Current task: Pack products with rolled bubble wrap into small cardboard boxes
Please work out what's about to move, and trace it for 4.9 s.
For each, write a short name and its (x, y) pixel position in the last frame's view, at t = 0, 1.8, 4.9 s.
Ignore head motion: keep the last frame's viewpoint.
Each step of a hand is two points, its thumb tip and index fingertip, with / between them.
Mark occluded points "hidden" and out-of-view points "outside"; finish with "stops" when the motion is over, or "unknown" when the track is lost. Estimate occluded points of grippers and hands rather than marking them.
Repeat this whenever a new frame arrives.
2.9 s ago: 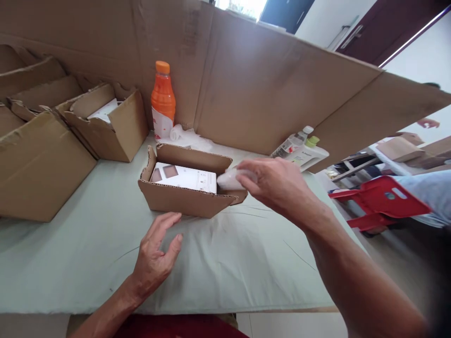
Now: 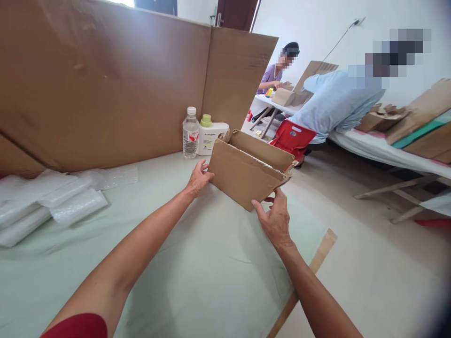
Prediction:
small cardboard box with white product: (248, 171) (232, 154) (232, 154)
left hand: (215, 175)/(208, 159) outside outside
right hand: (254, 199)/(270, 184) outside (73, 318)/(73, 270)

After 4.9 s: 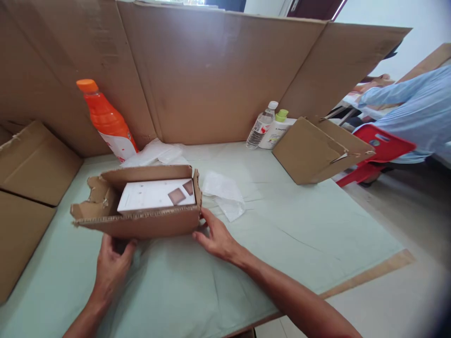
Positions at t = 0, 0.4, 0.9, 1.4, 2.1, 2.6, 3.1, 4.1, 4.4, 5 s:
small cardboard box with white product: (141, 205) (152, 190) (152, 190) (163, 179) (157, 186) stops
bubble wrap strip: (223, 194) (220, 187) (232, 239) (226, 231) (225, 244) (191, 304) (181, 306) (177, 295) (167, 303) (163, 298)
left hand: (137, 237)/(124, 229) (136, 234)/(119, 218) (137, 246)/(118, 224) (153, 213)/(130, 198) (198, 274)/(209, 272) outside outside outside outside outside
right hand: (195, 232)/(191, 207) (232, 200)/(231, 185) (245, 220)/(238, 232) (231, 222)/(226, 227) (247, 228)/(241, 210) (206, 224)/(204, 216) (181, 244)/(172, 239) (184, 236)/(174, 226) (170, 272)/(159, 273) (169, 250)/(163, 243)

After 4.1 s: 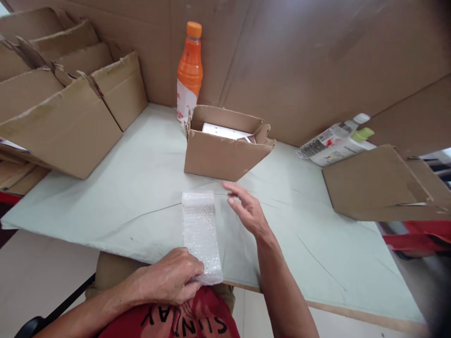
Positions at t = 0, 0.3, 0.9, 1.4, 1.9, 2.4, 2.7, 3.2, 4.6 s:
bubble wrap strip: (202, 235) (195, 234) (196, 226) (194, 209) (197, 209) (198, 209) (199, 220) (196, 229) (265, 183)
left hand: (193, 281)/(188, 281) (188, 282)/(186, 283) (177, 283)/(174, 287) (190, 218)/(198, 215) (176, 239)/(186, 232) (180, 239)/(189, 225) (181, 230)/(188, 220) (181, 235)/(189, 227) (194, 143)/(205, 128)
right hand: (226, 196)/(218, 186) (203, 217)/(192, 213) (208, 201)/(201, 195) (205, 261)/(202, 241) (205, 243)/(194, 235) (201, 241)/(193, 233) (205, 244)/(203, 230) (202, 246)/(199, 231) (283, 175)/(274, 163)

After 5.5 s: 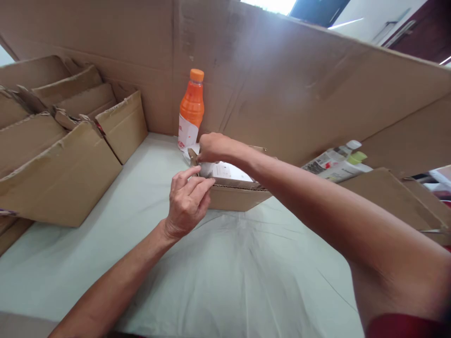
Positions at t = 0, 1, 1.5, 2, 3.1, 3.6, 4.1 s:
small cardboard box with white product: (233, 186) (232, 182) (287, 228) (294, 232) (377, 256) stops
bubble wrap strip: (206, 169) (238, 189) (238, 189) (238, 189) hidden hidden hidden
cardboard box with tissue packs: (56, 171) (56, 171) (56, 171) (56, 171) (56, 171) (56, 171) (37, 182)
left hand: (205, 187)/(215, 181) (199, 202)/(191, 176) (248, 226)/(246, 201) (277, 238)/(263, 218) (327, 286)/(340, 284) (241, 312)/(250, 304) (31, 169)/(18, 129)
right hand: (198, 160)/(201, 159) (264, 207)/(275, 189) (305, 262)/(310, 255) (321, 274)/(328, 259) outside unknown

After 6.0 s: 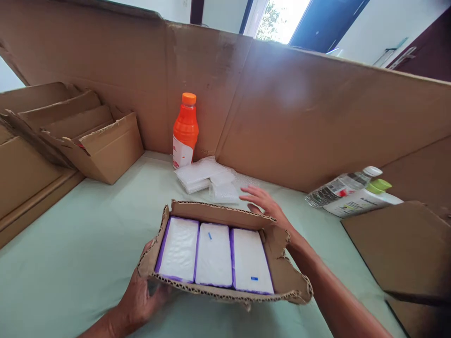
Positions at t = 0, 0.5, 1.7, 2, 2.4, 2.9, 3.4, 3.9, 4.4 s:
cardboard box with tissue packs: (220, 258) (219, 255) (224, 207) (226, 211) stops
folded bubble wrap sheet: (199, 172) (253, 171) (304, 297) (297, 293) outside (210, 319) outside outside outside
left hand: (171, 278)/(164, 238) (167, 279)/(163, 242) (188, 225)/(184, 206) (166, 281)/(163, 249) (147, 327)/(155, 292) (175, 336)/(190, 319) outside (158, 314)/(168, 290) (163, 318)/(174, 300)
right hand: (249, 206)/(238, 201) (273, 200)/(263, 186) (256, 246)/(254, 228) (267, 300)/(262, 278) outside/(203, 311) outside/(228, 319) outside/(241, 335) (238, 317)/(230, 292) (259, 330)/(252, 306)

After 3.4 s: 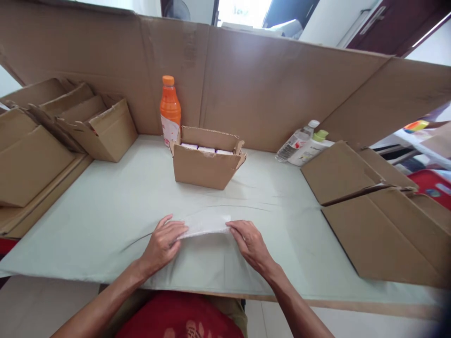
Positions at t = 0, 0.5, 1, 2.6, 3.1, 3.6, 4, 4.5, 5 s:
cardboard box with tissue packs: (207, 161) (207, 161) (207, 161) (207, 161) (207, 161) (207, 161) (206, 160) (254, 191) (294, 187)
folded bubble wrap sheet: (206, 223) (199, 230) (203, 229) (213, 146) (215, 144) (213, 146) (206, 147) stops
left hand: (178, 238)/(189, 231) (172, 223)/(176, 210) (175, 227)/(181, 218) (207, 144)/(187, 151) (207, 138)/(192, 150) (193, 135)/(194, 138) (184, 161)/(179, 151) (219, 187)/(220, 177) (260, 173)/(257, 161)
right hand: (233, 228)/(223, 226) (222, 219)/(216, 209) (237, 228)/(233, 220) (222, 146)/(235, 160) (228, 135)/(230, 152) (233, 139)/(235, 152) (226, 171)/(228, 163) (268, 229)/(285, 208) (304, 210)/(320, 195)

